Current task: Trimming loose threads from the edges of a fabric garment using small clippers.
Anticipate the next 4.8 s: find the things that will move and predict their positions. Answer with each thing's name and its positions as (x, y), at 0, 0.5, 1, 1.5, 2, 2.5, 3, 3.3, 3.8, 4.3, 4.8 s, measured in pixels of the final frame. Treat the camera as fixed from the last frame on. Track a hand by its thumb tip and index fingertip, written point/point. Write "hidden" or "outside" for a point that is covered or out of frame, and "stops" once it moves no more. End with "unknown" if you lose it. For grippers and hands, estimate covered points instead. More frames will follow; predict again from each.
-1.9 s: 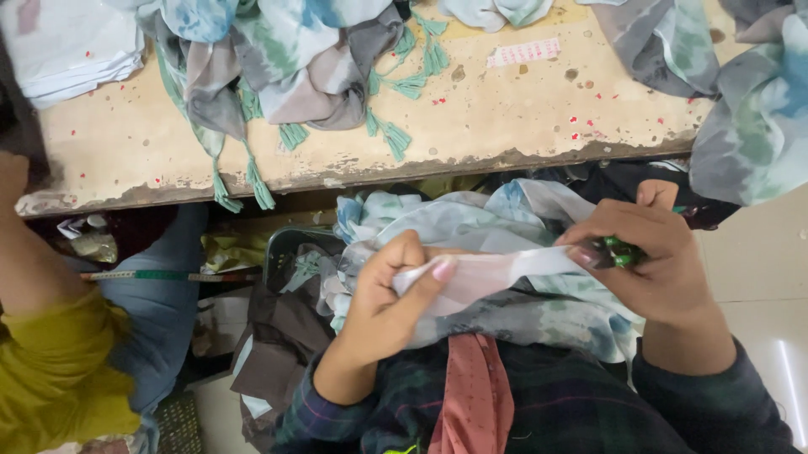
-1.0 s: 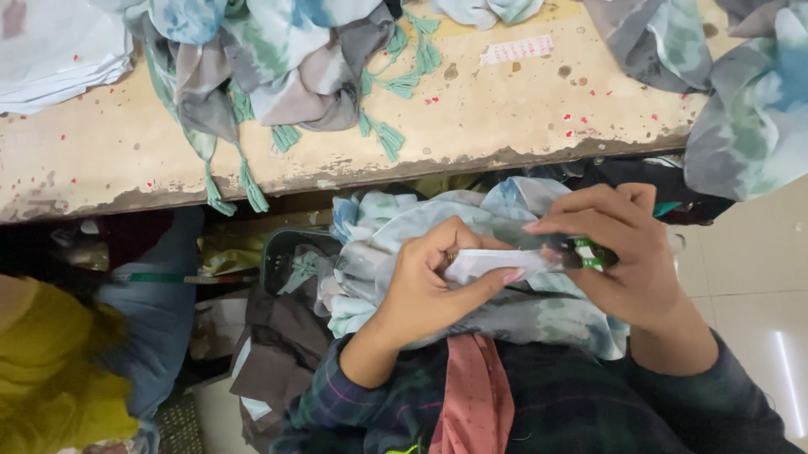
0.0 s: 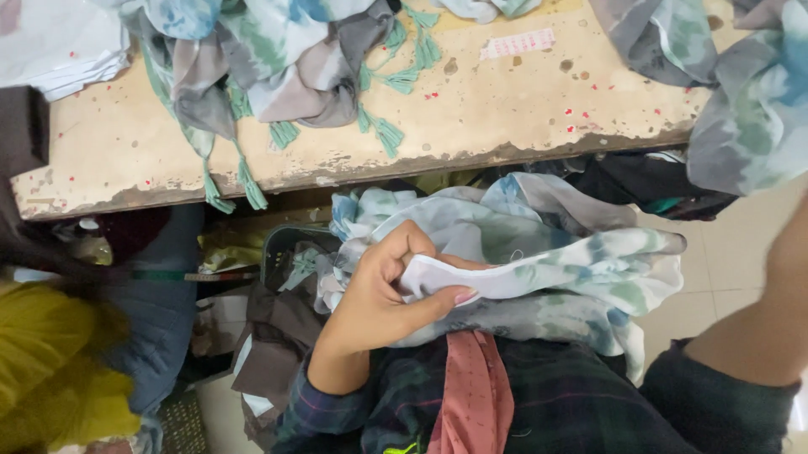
blue, green and grey tie-dye scarf: (495, 262) (492, 264) (490, 261) (482, 251) stops
small green thread clippers: (685, 227) (708, 211) (607, 277) (591, 294) (610, 278) (549, 272) (542, 275) (536, 277) (564, 271) (560, 269) (529, 277)
left hand: (466, 293)/(433, 277) (458, 298)/(418, 282) (487, 297)/(449, 281) (509, 306)/(528, 263) (523, 301)/(527, 278) (518, 293)/(519, 280) (516, 291)/(516, 279) (515, 292)/(516, 278) (518, 297)/(520, 285) (508, 293)/(514, 283) (507, 292)/(505, 284)
right hand: (767, 224)/(774, 213) (665, 199)/(664, 202) (590, 288)/(572, 251) (559, 253)/(542, 270) (560, 262)/(558, 274) (556, 282)/(558, 254) (552, 275)/(563, 259) (546, 281)/(557, 260) (537, 307)/(532, 271) (553, 289)/(534, 254) (540, 279)/(544, 264)

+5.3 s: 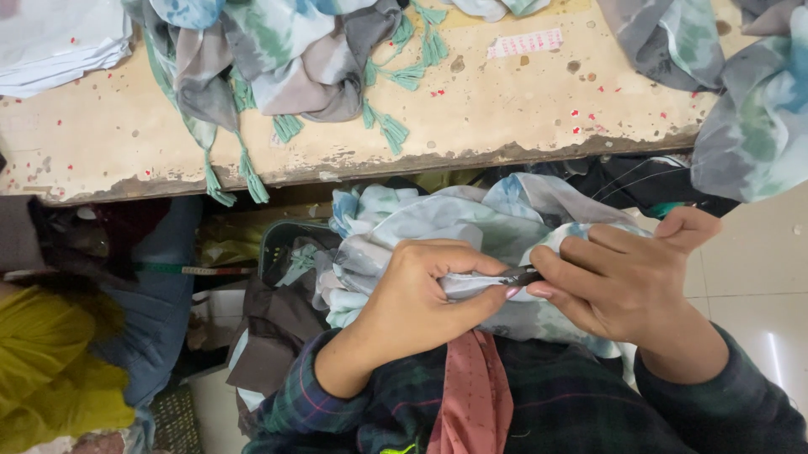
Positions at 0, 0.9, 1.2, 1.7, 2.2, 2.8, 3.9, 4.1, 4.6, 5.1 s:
small green thread clippers: (526, 275) (568, 254) (540, 257) (593, 234) (596, 228) (546, 264) (571, 244) (543, 269) (528, 276) (521, 280)
left hand: (509, 286)/(508, 278) (461, 290)/(455, 280) (409, 283)/(411, 282) (421, 268)/(405, 281) (433, 274)/(409, 293) (415, 267)/(435, 220) (505, 287)/(512, 279) (505, 287)/(511, 278) (501, 291)/(500, 284) (499, 293)/(496, 287)
right hand: (537, 276)/(545, 258) (535, 268)/(534, 258) (515, 272)/(503, 255) (557, 236)/(554, 225) (563, 216)/(559, 220) (523, 268)/(509, 266) (547, 274)/(534, 235) (545, 277)/(538, 252) (536, 281)/(538, 258) (529, 280)/(538, 263)

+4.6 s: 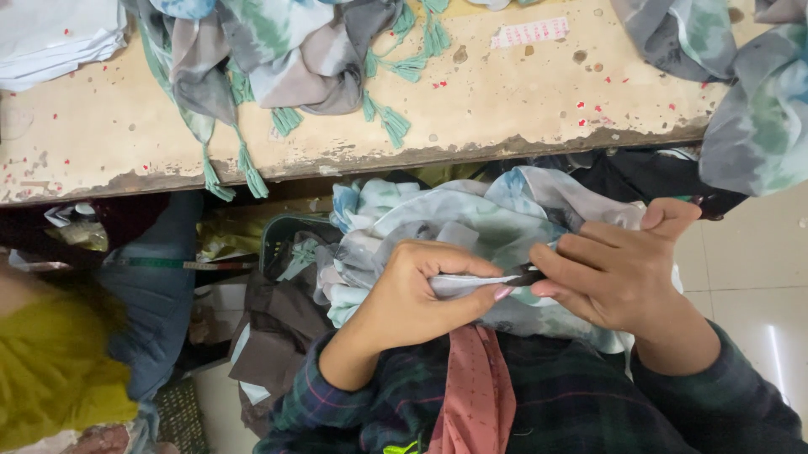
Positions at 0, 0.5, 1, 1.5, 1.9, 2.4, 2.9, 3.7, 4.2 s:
small green thread clippers: (532, 274) (524, 278) (520, 281) (513, 279) (508, 277) (586, 246) (605, 245) (573, 276) (603, 228)
left hand: (504, 289)/(503, 283) (502, 292)/(500, 285) (499, 295)/(502, 290) (499, 294)/(505, 302) (502, 294)/(485, 311) (435, 280)/(411, 278) (443, 267)/(381, 281) (493, 273)/(453, 262) (486, 284)/(448, 269)
right hand: (541, 279)/(542, 255) (533, 279)/(542, 261) (528, 285)/(541, 259) (519, 282)/(534, 262) (516, 273)/(535, 263) (554, 259)/(550, 255) (570, 244)/(571, 258) (520, 266)/(515, 248) (560, 211)/(554, 216)

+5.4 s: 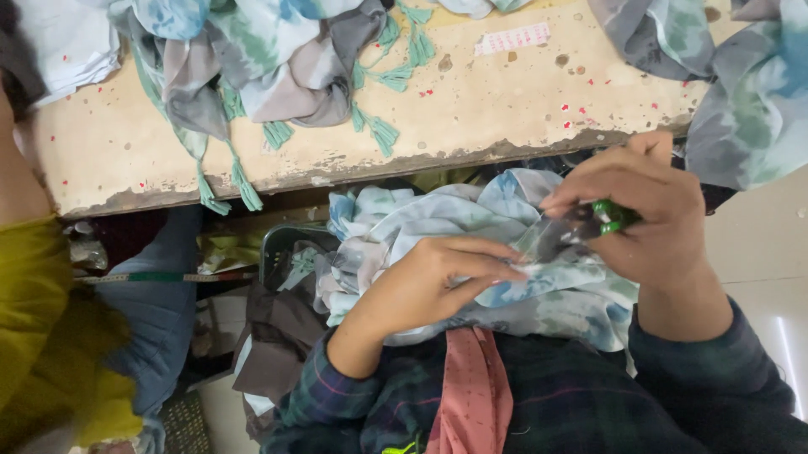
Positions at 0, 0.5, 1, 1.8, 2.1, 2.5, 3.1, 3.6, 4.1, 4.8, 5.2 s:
blue, green and grey tie-dye scarf: (486, 252) (482, 255) (478, 259) (478, 258) (484, 259) (481, 261) (478, 262) (469, 265) (466, 269) (454, 258) (465, 255)
small green thread clippers: (598, 217) (548, 255) (526, 257) (576, 230) (684, 174) (559, 252) (598, 243) (629, 257) (592, 218) (474, 272) (512, 234)
left hand: (502, 278)/(526, 278) (483, 274)/(505, 217) (484, 279)/(511, 223) (472, 277)/(486, 200) (466, 283)/(476, 202) (454, 272)/(473, 214) (409, 262)/(405, 279) (310, 267)/(275, 290) (329, 273)/(293, 291) (437, 294)/(420, 222) (452, 301)/(472, 274)
right hand: (569, 198)/(551, 207) (538, 255)/(522, 251) (512, 254)/(515, 258) (535, 227)/(533, 229) (627, 152)/(696, 131) (526, 261)/(523, 257) (561, 246)/(571, 255) (600, 279)/(591, 262) (571, 227)/(556, 205) (450, 282)/(440, 272) (480, 235)/(481, 233)

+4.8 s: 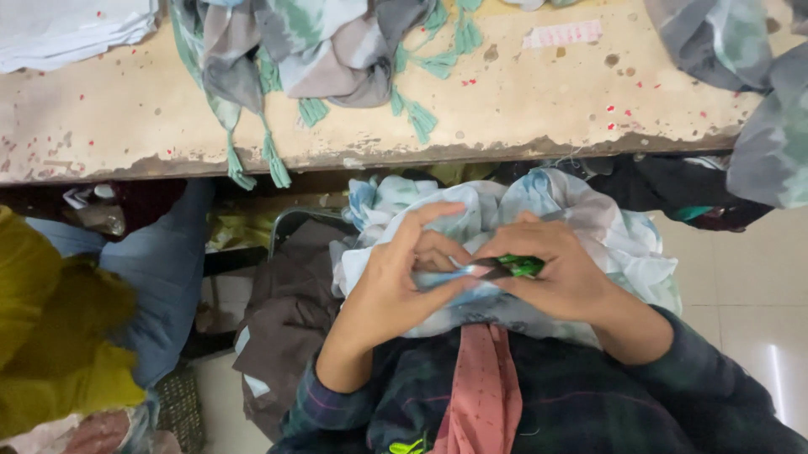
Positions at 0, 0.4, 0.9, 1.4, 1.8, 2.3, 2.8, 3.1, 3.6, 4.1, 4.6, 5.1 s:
blue, green and grey tie-dye scarf: (492, 250) (505, 248) (510, 247) (509, 245) (502, 254) (520, 249) (511, 251) stops
small green thread clippers: (510, 266) (552, 231) (551, 247) (551, 229) (541, 242) (588, 238) (561, 248) (548, 255) (563, 253) (593, 226) (557, 255) (569, 243)
left hand: (474, 285)/(464, 210) (492, 292)/(516, 266) (495, 289)/(512, 205) (491, 286)/(507, 201) (463, 281)/(453, 172) (520, 280)/(529, 211) (515, 285)/(529, 214) (516, 285)/(530, 214) (510, 277)/(522, 202) (510, 277)/(531, 246) (512, 274)/(530, 230) (491, 253)/(508, 204)
right hand: (484, 275)/(474, 264) (519, 230)/(520, 228) (535, 249)/(527, 255) (533, 232)/(524, 242) (506, 262)/(506, 253) (546, 239)/(549, 240) (548, 251)/(533, 256) (526, 257)/(546, 276) (514, 252)/(512, 255) (545, 230)/(540, 217) (541, 253)/(528, 257) (536, 267)/(517, 238)

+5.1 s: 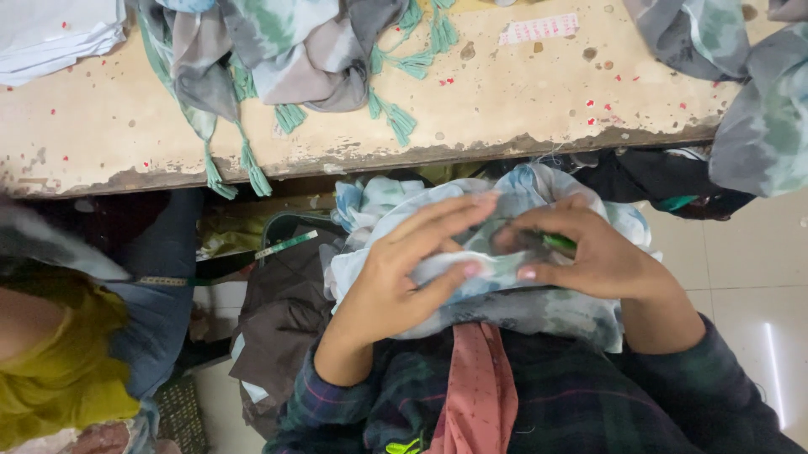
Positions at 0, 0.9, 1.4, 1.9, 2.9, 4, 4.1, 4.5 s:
blue, green and grey tie-dye scarf: (492, 260) (458, 261) (483, 261) (491, 253) (488, 252) stops
small green thread clippers: (553, 243) (628, 234) (625, 249) (618, 226) (636, 287) (576, 274) (570, 278) (564, 274)
left hand: (470, 262)/(485, 212) (142, 329)/(73, 357) (386, 237)/(384, 203) (498, 284)/(453, 280) (510, 297)/(478, 277) (503, 298)/(463, 276) (504, 299)/(465, 276) (507, 299)/(470, 279)
right hand: (520, 269)/(501, 240) (603, 245)/(604, 224) (593, 259)/(592, 249) (587, 227)/(591, 213) (576, 294)/(561, 263) (559, 277)/(560, 259) (556, 278)/(551, 259) (548, 276)/(535, 271)

